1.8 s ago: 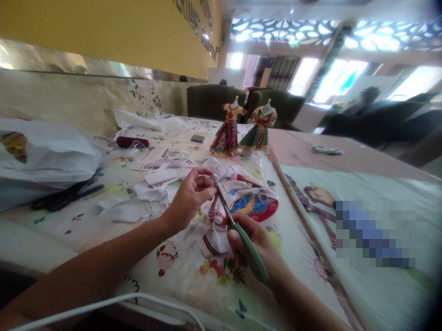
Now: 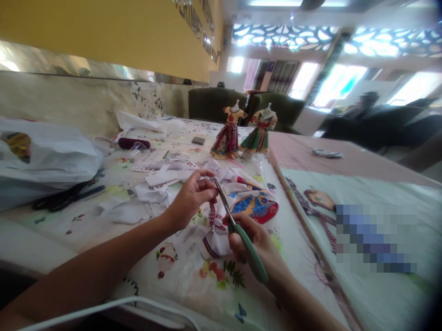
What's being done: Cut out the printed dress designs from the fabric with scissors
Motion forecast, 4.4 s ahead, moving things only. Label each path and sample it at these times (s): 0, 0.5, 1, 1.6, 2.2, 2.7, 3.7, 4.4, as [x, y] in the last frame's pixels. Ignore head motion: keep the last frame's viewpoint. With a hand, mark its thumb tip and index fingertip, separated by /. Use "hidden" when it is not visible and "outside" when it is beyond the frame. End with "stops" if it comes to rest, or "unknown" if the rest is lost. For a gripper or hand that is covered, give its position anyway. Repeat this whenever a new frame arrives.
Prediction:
green-handled scissors: [237, 229] [235, 230] [235, 230] [236, 229] [236, 230] [237, 230] [222, 226] [234, 235]
narrow red-and-white patterned fabric strip: [212, 209] [214, 209] [214, 207] [214, 207] [214, 207] [214, 206] [207, 187] [231, 209]
left hand: [220, 191]/[214, 177] [218, 191]/[215, 178] [218, 189]/[214, 178] [220, 191]/[215, 178] [220, 190]/[216, 177] [222, 191]/[217, 178] [207, 175]/[201, 165] [226, 195]/[217, 183]
right hand: [225, 233]/[225, 226] [223, 234]/[224, 226] [223, 233]/[224, 226] [222, 235]/[226, 229] [224, 233]/[227, 232] [221, 235]/[227, 226] [229, 236]/[227, 234] [242, 219]/[238, 227]

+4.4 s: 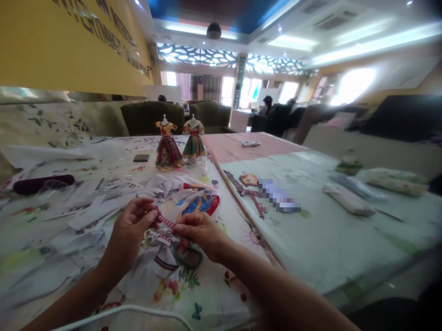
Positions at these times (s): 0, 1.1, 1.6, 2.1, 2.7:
green-handled scissors: [178, 246] [178, 246] [173, 244] [173, 240] [184, 209]
narrow red-and-white patterned fabric strip: [166, 222] [260, 187] hidden hidden hidden
left hand: [160, 210]/[152, 202] [155, 206]/[152, 202] [146, 201]/[143, 196] [146, 202]/[145, 198] [163, 227]/[159, 223]
right hand: [172, 228]/[177, 235] [257, 185]/[259, 183] [184, 244]/[183, 234] [195, 251]/[182, 238] [188, 217]/[190, 207]

